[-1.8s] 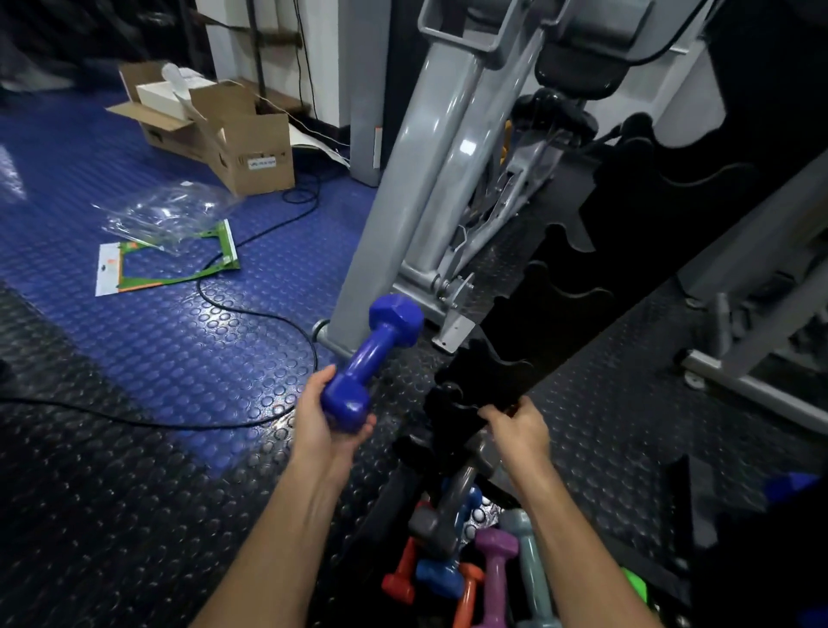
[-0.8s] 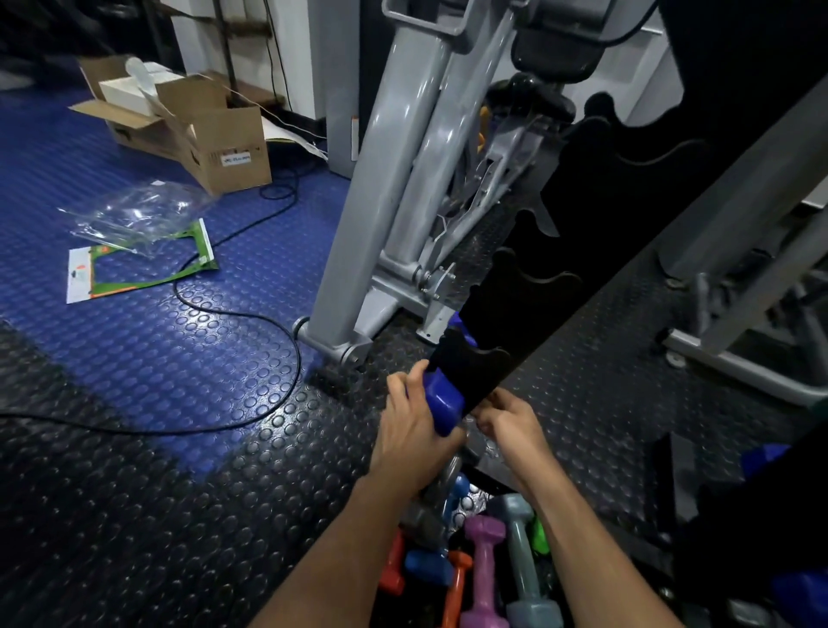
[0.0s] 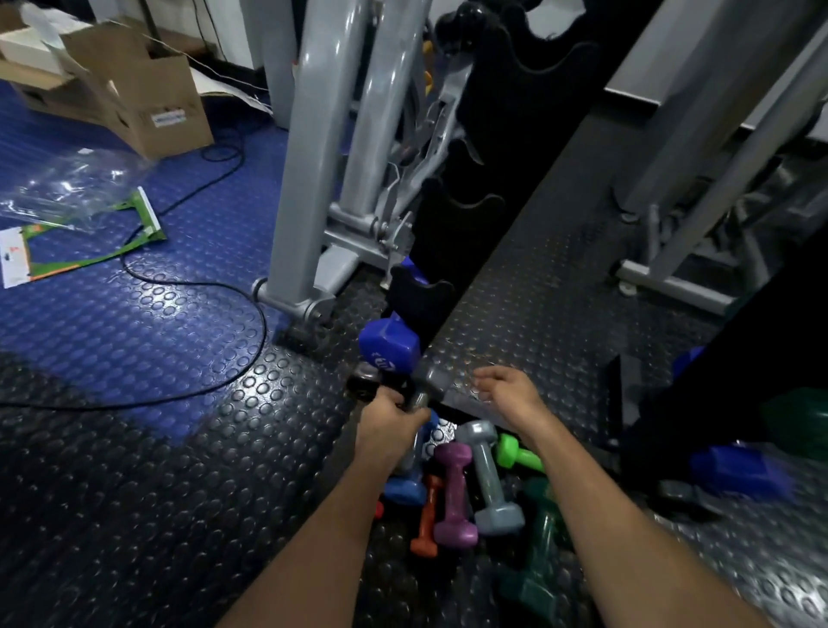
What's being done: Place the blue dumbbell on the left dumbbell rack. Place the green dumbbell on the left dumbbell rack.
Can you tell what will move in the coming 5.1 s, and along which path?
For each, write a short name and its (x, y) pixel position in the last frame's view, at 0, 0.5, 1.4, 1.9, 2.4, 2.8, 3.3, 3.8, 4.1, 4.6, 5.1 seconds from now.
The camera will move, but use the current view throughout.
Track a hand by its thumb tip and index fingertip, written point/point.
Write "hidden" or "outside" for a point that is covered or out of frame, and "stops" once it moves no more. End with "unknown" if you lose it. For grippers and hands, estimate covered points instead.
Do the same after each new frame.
dark green dumbbell: (541, 546) (541, 546) (561, 544) (550, 419) (408, 428) (330, 421) (335, 244) (404, 212) (413, 244) (430, 281) (418, 286)
left hand: (430, 412)/(405, 403) (516, 507)/(500, 508) (570, 623)/(549, 578) (553, 462)/(535, 447) (409, 438)/(403, 445) (344, 388)/(343, 408) (349, 260)/(333, 264) (419, 239)/(394, 230) (444, 274)/(395, 231) (449, 322)/(397, 250) (385, 361)/(345, 360)
right hand: (479, 385)/(470, 376) (560, 479)/(560, 481) (565, 511)/(574, 497) (549, 374)/(566, 366) (469, 316)/(464, 327) (473, 273)/(451, 282) (471, 271)/(449, 286) (467, 275)/(448, 285) (467, 274)/(444, 287) (463, 279)/(439, 295) (450, 345)/(448, 344)

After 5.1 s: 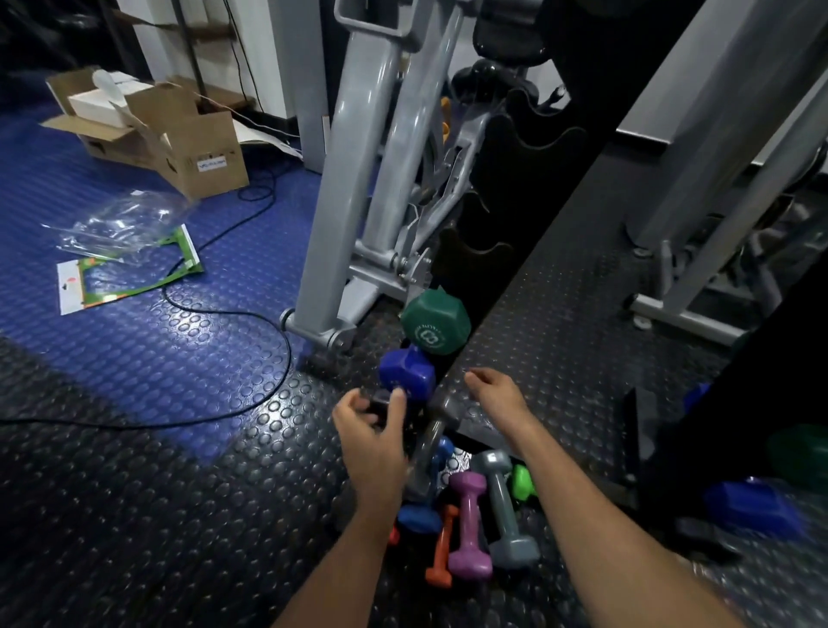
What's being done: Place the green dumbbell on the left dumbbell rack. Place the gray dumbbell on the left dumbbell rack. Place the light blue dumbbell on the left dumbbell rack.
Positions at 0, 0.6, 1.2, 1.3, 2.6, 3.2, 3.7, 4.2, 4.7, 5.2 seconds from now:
dark gray dumbbell: (428, 447) (426, 446) (437, 438) (440, 437) (375, 218) (445, 204) (472, 240) stops
left hand: (404, 388)/(367, 387) (446, 485)/(393, 461) (442, 477)/(417, 455) (450, 474)/(425, 461) (395, 211)/(382, 223) (453, 188)/(455, 185) (455, 129)/(470, 193) (385, 239)/(405, 263) (485, 486)/(484, 494) (520, 504)/(503, 513)
right hand: (464, 375)/(463, 374) (431, 423)/(447, 403) (447, 407)/(465, 395) (448, 408)/(467, 389) (492, 281)/(518, 259) (491, 280)/(507, 261) (497, 286)/(514, 259) (505, 310)/(520, 282) (525, 455)/(522, 464) (539, 499)/(535, 509)

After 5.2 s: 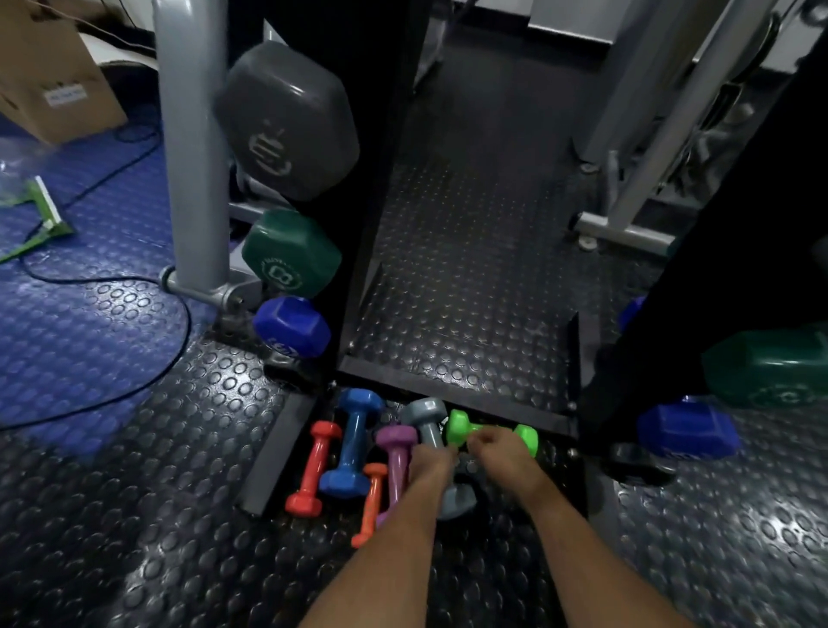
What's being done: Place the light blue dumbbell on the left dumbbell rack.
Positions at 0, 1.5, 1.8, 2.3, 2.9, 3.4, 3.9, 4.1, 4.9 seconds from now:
pale gray-blue dumbbell: (432, 440) (448, 393) (375, 430) (190, 450) outside outside outside outside outside
left hand: (455, 451)/(440, 462) (428, 393)/(404, 375) (356, 434)/(354, 424) (286, 421)/(250, 418) outside outside outside outside outside
right hand: (472, 445)/(468, 457) (487, 364)/(485, 374) (418, 368)/(418, 377) (238, 277)/(279, 313) outside outside outside outside (420, 24)/outside

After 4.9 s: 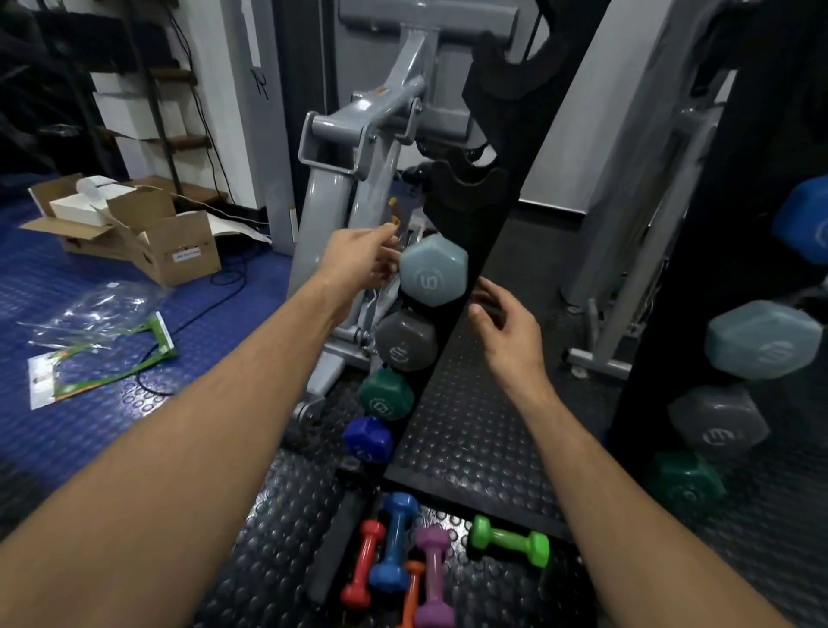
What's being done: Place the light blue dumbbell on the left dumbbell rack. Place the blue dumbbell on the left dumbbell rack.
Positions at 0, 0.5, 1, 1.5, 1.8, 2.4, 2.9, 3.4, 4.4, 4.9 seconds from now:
medium blue dumbbell: (395, 541) (395, 541) (397, 524) (401, 529) (411, 520) (419, 485) (395, 439) (364, 123) (469, 164) (465, 168)
left hand: (391, 228)/(400, 248) (348, 470)/(350, 481) (409, 551)/(389, 545) (403, 563)/(386, 533) (430, 513)/(418, 518) (444, 471)/(434, 476) (424, 412)/(412, 422) (385, 113)/(367, 117) (454, 140)/(468, 126) (453, 136)/(469, 141)
right hand: (472, 308)/(480, 279) (451, 459)/(449, 451) (404, 505)/(408, 494) (398, 515)/(404, 502) (415, 494)/(423, 482) (430, 444)/(446, 434) (487, 261)/(508, 239) (486, 226)/(517, 202) (484, 225)/(503, 206) (483, 227)/(503, 204)

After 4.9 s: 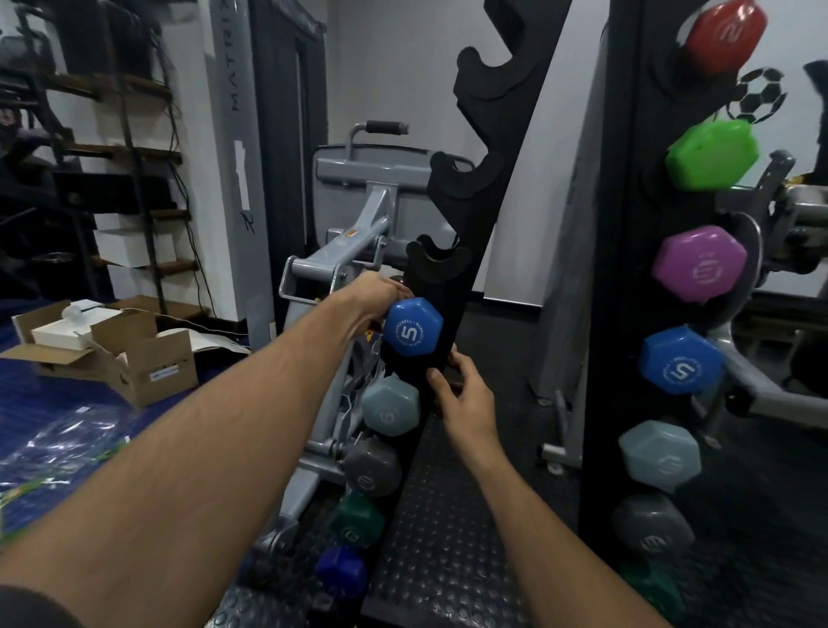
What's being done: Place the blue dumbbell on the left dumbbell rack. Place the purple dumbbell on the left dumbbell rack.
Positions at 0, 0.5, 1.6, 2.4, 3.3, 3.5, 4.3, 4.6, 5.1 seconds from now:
pinkish purple dumbbell: outside outside outside outside (329, 321) (363, 226) (422, 232) stops
left hand: (401, 301)/(413, 305) (358, 398)/(362, 397) outside outside (352, 306)/(339, 312) (386, 207)/(360, 217) (410, 211)/(405, 218) (408, 216)/(406, 223) (412, 219)/(415, 223)
right hand: (430, 370)/(446, 347) (448, 460)/(459, 434) outside (423, 608)/(432, 596) (436, 354)/(459, 329) (437, 354)/(459, 329) (438, 357)/(454, 331) stops

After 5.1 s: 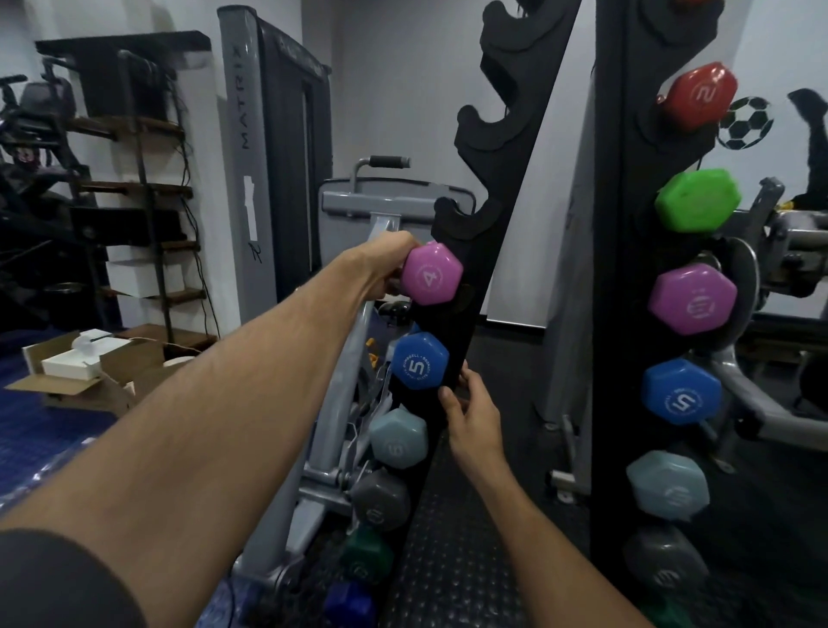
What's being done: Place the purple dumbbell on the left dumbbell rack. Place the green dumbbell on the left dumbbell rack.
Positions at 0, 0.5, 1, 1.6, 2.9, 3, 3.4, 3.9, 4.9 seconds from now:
lime green dumbbell: outside outside outside outside outside outside outside outside (468, 510)
left hand: (417, 257)/(420, 261) (429, 236)/(441, 256) (416, 205)/(435, 240) (413, 208)/(423, 241) outside outside outside outside (484, 501)/(473, 504)
right hand: (440, 387)/(455, 364) (439, 389)/(452, 366) (442, 389)/(454, 363) (443, 391)/(453, 365) outside outside outside outside (483, 473)/(483, 436)

